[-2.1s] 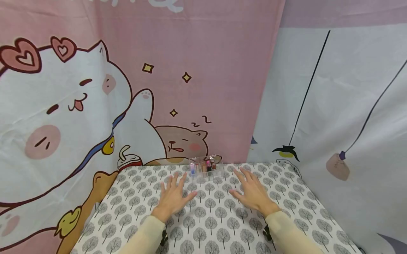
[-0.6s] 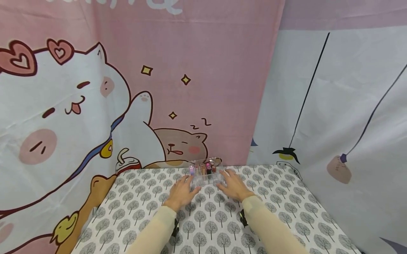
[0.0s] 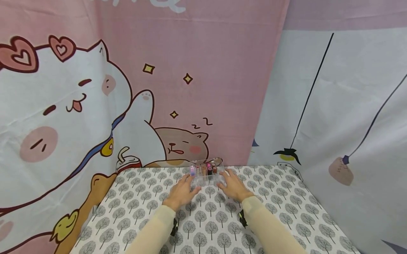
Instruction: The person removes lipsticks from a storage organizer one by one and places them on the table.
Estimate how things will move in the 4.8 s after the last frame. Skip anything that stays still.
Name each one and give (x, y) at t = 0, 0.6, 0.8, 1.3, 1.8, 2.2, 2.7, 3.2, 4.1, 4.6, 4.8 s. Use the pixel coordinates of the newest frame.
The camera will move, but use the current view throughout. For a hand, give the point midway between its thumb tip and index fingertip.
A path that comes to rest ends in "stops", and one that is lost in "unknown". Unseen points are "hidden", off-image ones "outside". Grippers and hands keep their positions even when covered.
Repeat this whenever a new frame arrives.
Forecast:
clear plastic lipstick organizer: (206, 174) (207, 177) (207, 178) (208, 183) (209, 188) (210, 191) (210, 196) (210, 200) (211, 204) stops
dark red lipstick with clear cap: (215, 171) (217, 177) (217, 178) (218, 183) (219, 188) (220, 191) (221, 196) (222, 200) (223, 204) stops
black lipstick tube: (210, 172) (211, 177) (211, 179) (213, 184) (213, 189) (214, 192) (215, 197) (215, 202) stops
left hand: (202, 182) (199, 185) (198, 188) (198, 193) (201, 185) (201, 187) (201, 192) (201, 197) (202, 201) stops
right hand: (223, 178) (225, 184) (227, 187) (230, 192) (232, 196) (234, 199) (235, 205) (236, 211) (237, 214) (235, 209) (234, 206)

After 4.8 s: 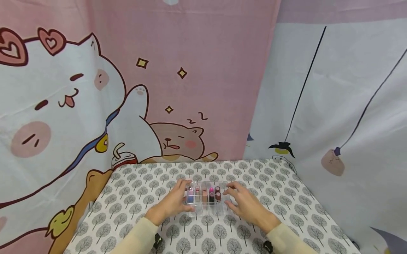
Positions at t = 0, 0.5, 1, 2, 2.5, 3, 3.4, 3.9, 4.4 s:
dark red lipstick with clear cap: (218, 198) (218, 198) (218, 198) (218, 198) (218, 196) (218, 193) (219, 189) (220, 185) (222, 180)
right hand: (229, 199) (224, 195) (222, 196) (222, 196) (221, 195) (221, 192) (222, 188) (224, 184) (227, 179)

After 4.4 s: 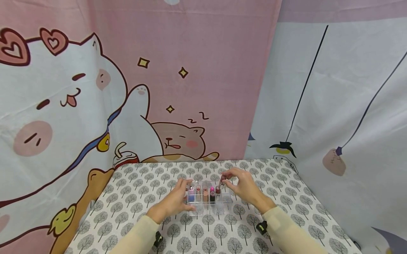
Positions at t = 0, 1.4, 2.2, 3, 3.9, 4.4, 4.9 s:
dark red lipstick with clear cap: (223, 180) (236, 174) (243, 177) (246, 181) stops
right hand: (227, 179) (241, 173) (248, 175) (251, 179) (251, 182) (251, 181) (250, 178)

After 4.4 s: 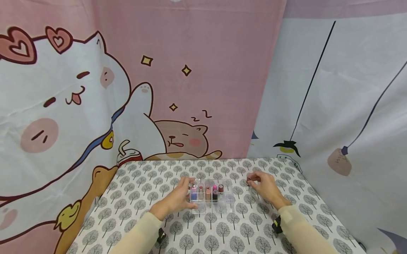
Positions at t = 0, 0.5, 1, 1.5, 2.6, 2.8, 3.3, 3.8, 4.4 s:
right hand: (253, 180) (253, 177) (250, 176) (245, 177) (231, 186) (229, 187) (223, 191) (221, 193) (219, 194)

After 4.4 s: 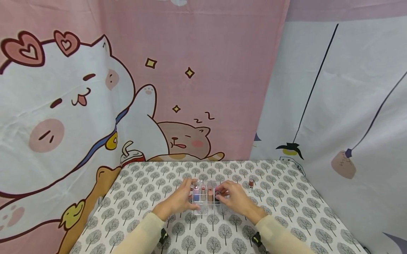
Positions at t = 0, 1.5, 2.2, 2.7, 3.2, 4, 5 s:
black lipstick tube: (218, 198) (217, 198) (217, 196) (218, 193) (222, 190) (230, 185) (244, 178)
right hand: (221, 195) (221, 195) (222, 191) (223, 188) (226, 185) (236, 179) (251, 171)

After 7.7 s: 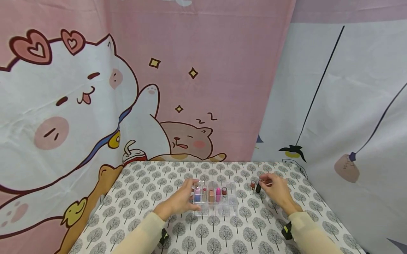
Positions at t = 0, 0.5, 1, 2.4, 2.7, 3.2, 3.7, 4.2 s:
right hand: (265, 181) (265, 182) (265, 182) (264, 178) (261, 178) (251, 181) (237, 186) (226, 191)

